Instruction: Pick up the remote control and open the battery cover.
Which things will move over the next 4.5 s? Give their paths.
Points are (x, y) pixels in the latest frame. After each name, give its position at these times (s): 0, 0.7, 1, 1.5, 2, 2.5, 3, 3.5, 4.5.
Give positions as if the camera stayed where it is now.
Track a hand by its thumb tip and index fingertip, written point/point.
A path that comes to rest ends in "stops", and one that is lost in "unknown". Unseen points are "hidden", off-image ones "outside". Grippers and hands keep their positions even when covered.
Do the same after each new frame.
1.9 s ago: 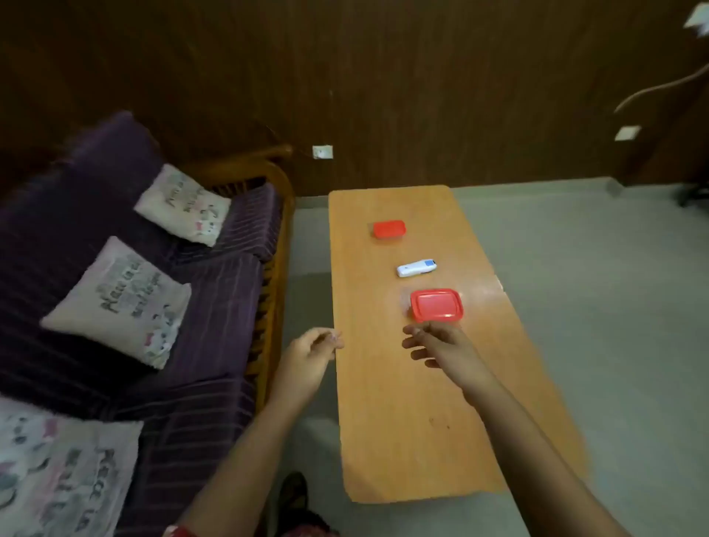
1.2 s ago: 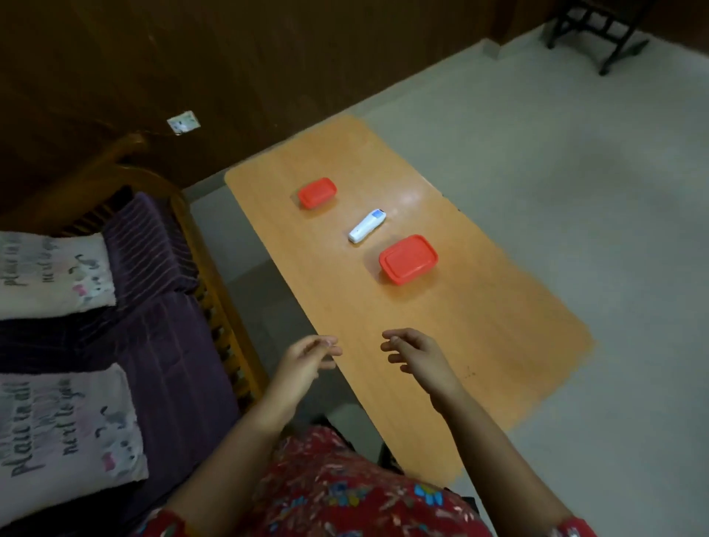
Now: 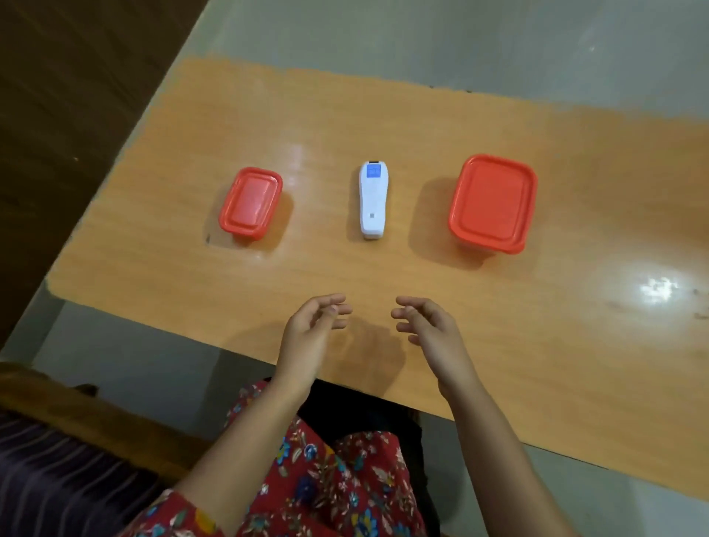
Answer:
white remote control: (373, 199) (373, 199) (373, 199) (373, 199) (355, 248) (364, 259) (360, 289) (335, 326) (368, 268)
white battery cover: (372, 219) (372, 219) (372, 219) (372, 219) (368, 269) (386, 269) (347, 261) (307, 305) (389, 272)
left hand: (334, 304)/(346, 297) (294, 371)/(310, 360) (304, 287)/(320, 280) (300, 228)/(310, 221) (284, 228)/(312, 227) (314, 249)/(328, 248) (290, 235)/(314, 238) (278, 233)/(315, 275) (307, 244)/(321, 248)
right hand: (409, 307)/(396, 301) (385, 380)/(376, 368) (378, 322)/(370, 315) (348, 222)/(392, 205) (349, 271)/(359, 255) (373, 281)/(394, 246) (343, 279)/(340, 274) (312, 319)/(303, 325) (369, 267)/(371, 258)

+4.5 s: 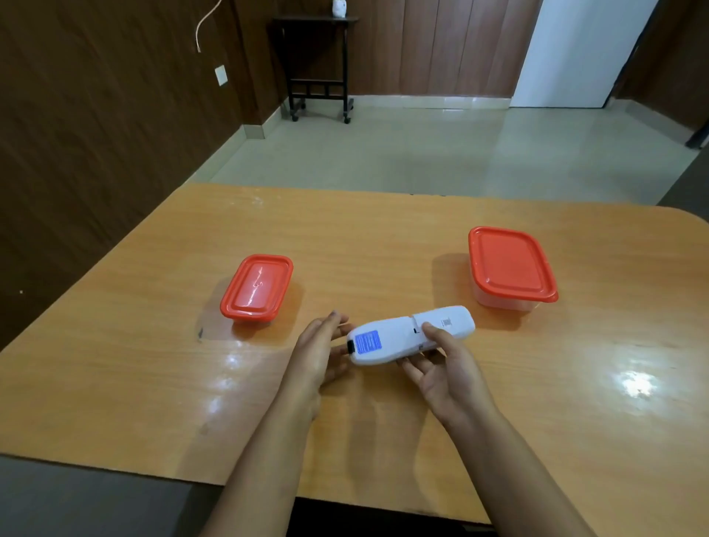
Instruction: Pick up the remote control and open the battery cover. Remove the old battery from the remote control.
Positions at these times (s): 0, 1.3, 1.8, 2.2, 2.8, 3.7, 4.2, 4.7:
white remote control: (408, 335) (337, 323) (329, 327) (342, 332) (367, 330) (355, 336) (351, 335) (354, 329)
white battery cover: (445, 322) (376, 351) (450, 332) (455, 341) stops
blue battery: hidden hidden (353, 340) (364, 347) (369, 347) (376, 347) hidden hidden
blue battery: hidden hidden (347, 344) (357, 351) hidden hidden (372, 350) (367, 356)
left hand: (337, 310)/(353, 316) (338, 313)/(309, 287) (322, 315)/(314, 296) (333, 316)/(334, 300) (365, 336)/(375, 317) (344, 324)/(345, 303) (336, 323)/(337, 304) (346, 313)/(349, 292)
right hand: (417, 326)/(414, 318) (361, 358)/(377, 320) (438, 335)/(470, 326) (384, 334)/(386, 324) (369, 358)/(376, 357) (372, 353)/(372, 342) (429, 343)/(438, 346) (375, 366)/(367, 342)

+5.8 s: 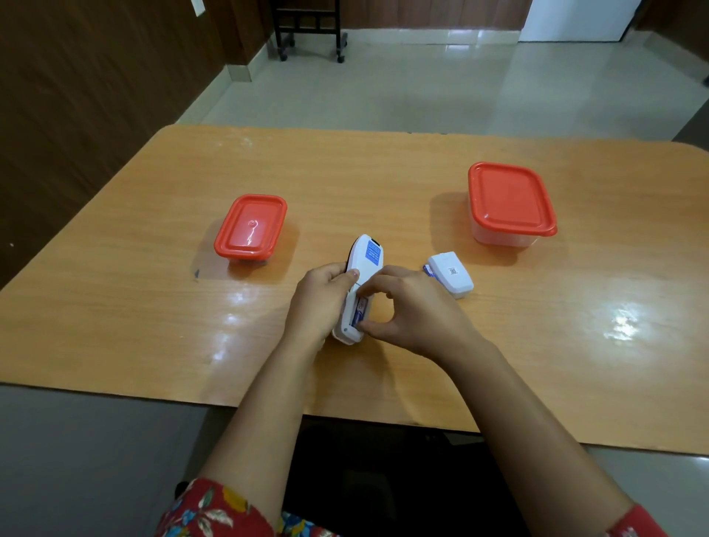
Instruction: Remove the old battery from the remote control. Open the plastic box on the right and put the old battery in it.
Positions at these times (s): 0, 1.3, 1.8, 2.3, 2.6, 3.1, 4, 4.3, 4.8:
white remote control: (358, 288) (358, 284) (349, 272) (352, 267) (351, 267) (378, 253) (389, 258) stops
large red lid: (511, 198) (511, 198) (511, 198) (511, 198) (511, 198) (511, 198) (523, 215) (532, 274) (521, 277)
large clear plastic box: (504, 236) (504, 236) (504, 236) (504, 236) (504, 236) (504, 236) (513, 252) (516, 315) (499, 315)
blue battery: (359, 312) (360, 301) (390, 283) (417, 267) (430, 275) (433, 275) (439, 275) stops
left hand: (359, 269)/(372, 269) (356, 264)/(368, 260) (342, 257)/(353, 254) (343, 257)/(345, 249) (340, 260)/(343, 253) (334, 253)/(336, 241) (386, 247)/(401, 239) (445, 282)/(455, 269) (466, 326)/(440, 250)
right hand: (359, 322)/(358, 295) (365, 316)/(355, 286) (363, 289)/(354, 280) (419, 278)/(419, 275) (406, 273)/(415, 267) (382, 277)/(393, 269) (563, 244)/(584, 220) (552, 306)/(565, 286) (506, 337)/(506, 299)

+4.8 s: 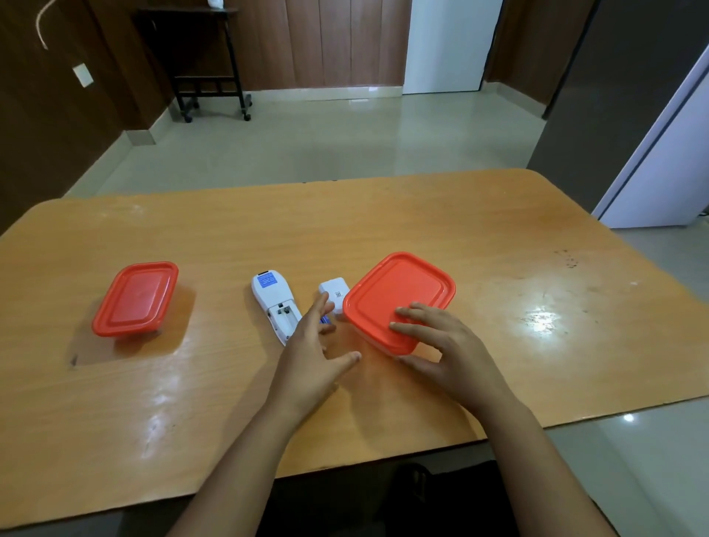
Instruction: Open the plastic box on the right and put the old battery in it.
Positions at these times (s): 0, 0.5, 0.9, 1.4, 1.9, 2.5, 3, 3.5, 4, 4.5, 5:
large red lid: (399, 301) (390, 297) (391, 287) (391, 280) (382, 286) (452, 269) (433, 269) (428, 266) stops
large clear plastic box: (388, 339) (368, 334) (372, 325) (372, 316) (354, 327) (366, 305) (397, 310) (403, 308) (403, 308) (403, 308) (409, 307)
blue battery: (318, 313) (318, 313) (318, 313) (318, 313) (318, 313) (318, 313) (318, 313) (318, 313) (348, 314) (376, 314) (403, 314)
blue battery: (309, 317) (309, 317) (309, 317) (309, 317) (309, 317) (309, 317) (309, 317) (309, 317) (334, 310) (358, 302) (394, 324)
left hand: (361, 355)/(328, 290) (394, 351)/(308, 272) (386, 351)/(308, 271) (390, 339)/(336, 273) (389, 351)/(339, 279) (380, 358)/(314, 277) (389, 360)/(342, 289) (243, 307)/(245, 286) (234, 315)/(238, 297) (287, 300)/(296, 283) (372, 309)/(357, 287)
right hand: (397, 358)/(391, 323) (389, 343)/(385, 316) (394, 318)/(387, 301) (394, 305)/(390, 290) (354, 314)/(353, 287) (495, 270)/(481, 264) (440, 289)/(455, 283) (325, 308)/(316, 302) (322, 325)/(315, 321) (369, 303)/(373, 302) (451, 257)/(449, 262)

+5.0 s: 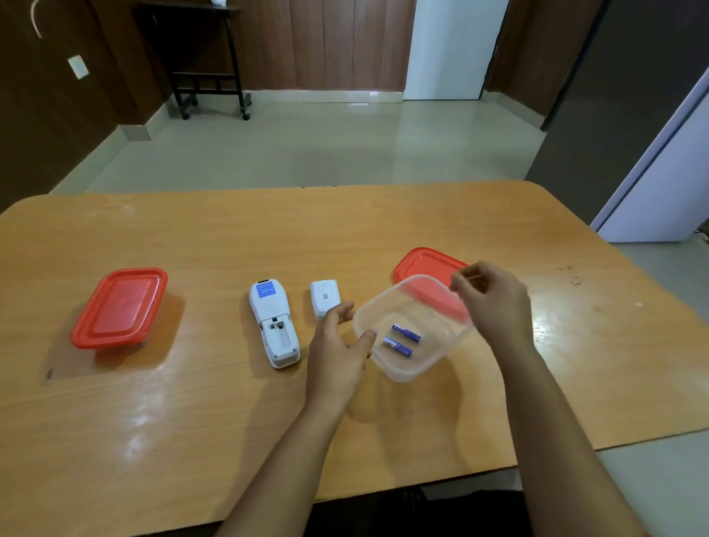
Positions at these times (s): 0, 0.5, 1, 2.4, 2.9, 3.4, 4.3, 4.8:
large red lid: (434, 280) (446, 287) (400, 322) (401, 352) (402, 351) (493, 246) (514, 180) (507, 181)
large clear plastic box: (413, 328) (395, 337) (388, 364) (406, 393) (408, 393) (492, 277) (511, 201) (507, 198)
blue battery: (398, 348) (380, 350) hidden hidden hidden hidden hidden hidden
left hand: (373, 327)/(357, 302) (340, 328)/(340, 304) (336, 304)/(343, 315) (340, 313)/(350, 333) (342, 342)/(334, 341) (468, 256)/(459, 254) (491, 199)/(480, 185) (474, 202)/(477, 192)
right hand: (457, 275)/(455, 279) (456, 273)/(460, 250) (442, 355)/(418, 347) (433, 296)/(434, 326) (467, 301)/(446, 332) (529, 259)/(529, 257) (548, 184)/(543, 193) (550, 198)/(546, 200)

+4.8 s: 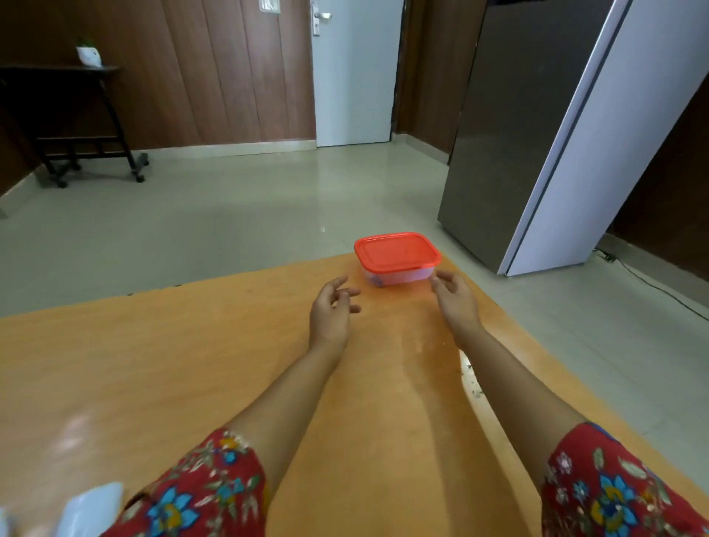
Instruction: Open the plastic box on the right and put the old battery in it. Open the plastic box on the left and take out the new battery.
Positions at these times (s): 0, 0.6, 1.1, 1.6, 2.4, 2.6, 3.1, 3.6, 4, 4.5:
left hand: (342, 295)/(348, 280) outside outside outside outside outside unknown
right hand: (433, 277)/(431, 276) outside outside outside outside outside unknown

